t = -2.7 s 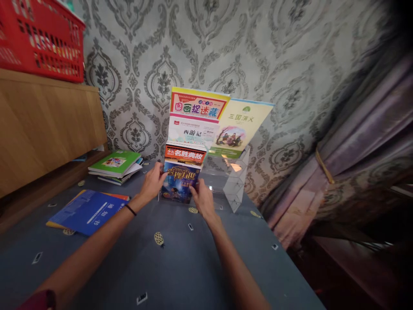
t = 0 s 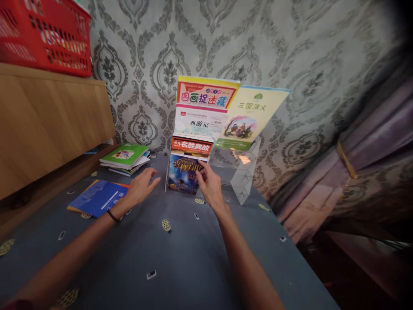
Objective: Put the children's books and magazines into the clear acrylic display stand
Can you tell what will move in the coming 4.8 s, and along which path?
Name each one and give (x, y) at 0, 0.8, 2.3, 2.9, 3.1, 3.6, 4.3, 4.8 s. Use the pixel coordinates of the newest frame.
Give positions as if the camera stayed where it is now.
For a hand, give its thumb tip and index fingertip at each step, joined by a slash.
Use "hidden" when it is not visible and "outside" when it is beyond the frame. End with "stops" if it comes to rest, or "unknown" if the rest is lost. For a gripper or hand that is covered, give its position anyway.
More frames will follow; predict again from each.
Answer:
thin blue booklet with white text: (100, 197) (106, 202) (158, 235) (161, 236) (158, 237) (156, 237) stops
left hand: (159, 177)/(157, 176) (109, 220)/(108, 200) (137, 229)/(143, 219) (142, 228)/(145, 221) (158, 233)/(163, 226) (139, 234)/(139, 220) (125, 234)/(139, 221) (127, 235)/(138, 220)
right hand: (197, 171)/(197, 161) (189, 176)/(187, 167) (140, 234)/(137, 224) (181, 236)/(178, 224) (181, 236)/(178, 224) (181, 236)/(177, 225) (139, 257)/(124, 242) (177, 259)/(167, 250)

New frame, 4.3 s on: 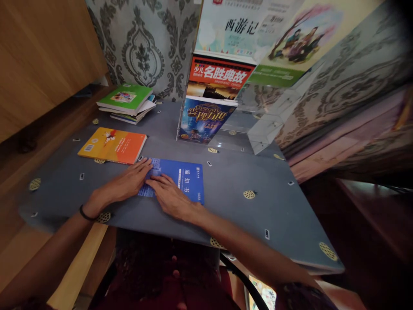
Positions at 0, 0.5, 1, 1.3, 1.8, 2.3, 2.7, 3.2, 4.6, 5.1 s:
thin blue booklet with white text: (172, 181) (172, 180) (176, 181) (174, 181) (174, 180) (174, 181) (174, 178) (185, 165) (206, 112) (206, 118)
left hand: (143, 177)/(153, 167) (145, 178)/(153, 167) (153, 175)/(162, 168) (193, 187)/(201, 180) (176, 208)/(187, 198) (157, 199)/(171, 187) (154, 198)/(174, 185) (158, 180)/(169, 173) (185, 115)/(185, 118) (183, 122)/(183, 127)
right hand: (158, 194)/(142, 184) (194, 197)/(184, 190) (203, 172)/(194, 167) (205, 172)/(195, 165) (201, 175)/(195, 166) (200, 177)/(193, 168) (203, 175)/(195, 168) (207, 171)/(199, 163) (226, 120)/(223, 125) (221, 128)/(220, 131)

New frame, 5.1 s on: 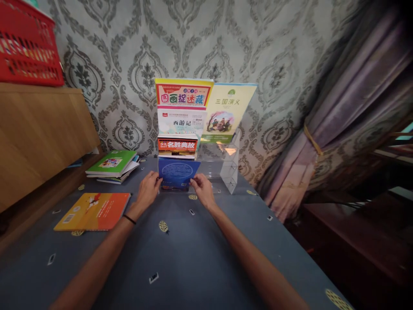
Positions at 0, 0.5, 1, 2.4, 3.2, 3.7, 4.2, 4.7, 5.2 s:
left hand: (160, 179)/(160, 182) (162, 178)/(161, 173) (161, 175)/(161, 176) (161, 174)/(161, 172) (161, 174)/(161, 171) (169, 211)/(180, 205) (144, 270)/(165, 257) (108, 229)/(111, 208) (97, 226)/(114, 217)
right hand: (190, 180)/(191, 182) (193, 178)/(194, 173) (192, 177)/(190, 172) (190, 176)/(189, 173) (183, 177)/(182, 174) (177, 181)/(176, 170) (173, 184)/(174, 173) (167, 193)/(166, 183) (163, 216)/(158, 207)

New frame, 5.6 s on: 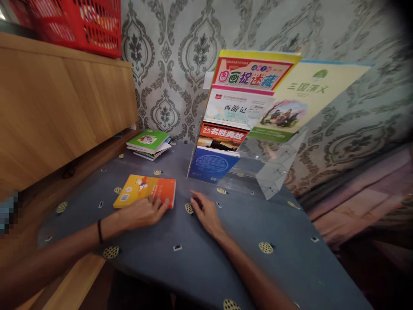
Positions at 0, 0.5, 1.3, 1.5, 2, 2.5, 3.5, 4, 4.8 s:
orange and yellow children's book: (146, 191) (179, 220) (180, 218) (180, 219) (179, 219) (180, 220) (183, 220) (182, 219) (177, 218)
left hand: (155, 207)/(167, 202) (188, 242)/(194, 236) (158, 203)/(166, 197) (159, 203)/(166, 198) (160, 203)/(165, 198) (163, 199)/(165, 199) (170, 208)/(173, 200) (146, 228)/(154, 223) (139, 249)/(150, 233)
right hand: (192, 199)/(187, 191) (195, 199)/(189, 194) (157, 221)/(159, 200) (161, 223)/(164, 201) (176, 225)/(179, 203) (176, 224)/(179, 204) (187, 224)/(194, 205) (187, 230)/(184, 213) (142, 247)/(136, 226)

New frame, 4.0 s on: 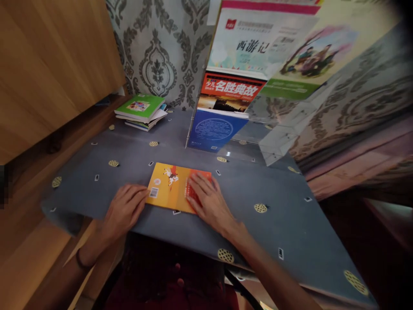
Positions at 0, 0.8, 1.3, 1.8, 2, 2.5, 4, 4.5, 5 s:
orange and yellow children's book: (181, 188) (178, 188) (177, 187) (178, 188) (179, 188) (180, 188) (183, 187) (182, 189) (184, 179)
left hand: (145, 197)/(153, 192) (140, 215)/(149, 201) (140, 213)/(150, 200) (147, 197)/(153, 189) (156, 181)/(161, 173) (158, 181)/(160, 174) (199, 204)/(203, 182) (180, 208)/(188, 194) (179, 188)/(182, 187)
right hand: (186, 197)/(183, 181) (143, 214)/(135, 195) (150, 189)/(144, 178) (154, 179)/(149, 167) (158, 180)/(155, 167) (203, 184)/(196, 170) (223, 174)/(210, 165) (213, 180)/(204, 171) (215, 186)/(210, 165)

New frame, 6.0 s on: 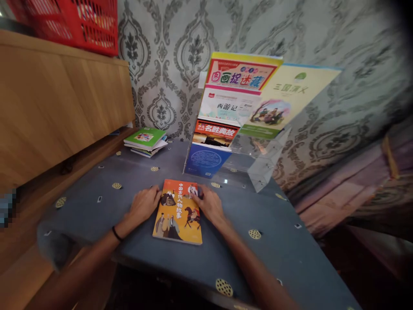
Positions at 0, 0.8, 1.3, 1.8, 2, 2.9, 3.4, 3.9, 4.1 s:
left hand: (160, 192)/(159, 196) (160, 194)/(167, 190) (163, 192)/(167, 189) (177, 190)/(181, 187) (190, 194)/(195, 188) (187, 242)/(202, 242) (185, 246)/(201, 245) (178, 251)/(193, 245) (153, 249)/(171, 241)
right hand: (192, 192)/(193, 187) (162, 195)/(165, 178) (180, 190)/(182, 180) (200, 182)/(196, 176) (201, 182)/(196, 175) (198, 185)/(194, 177) (194, 189)/(191, 180) stops

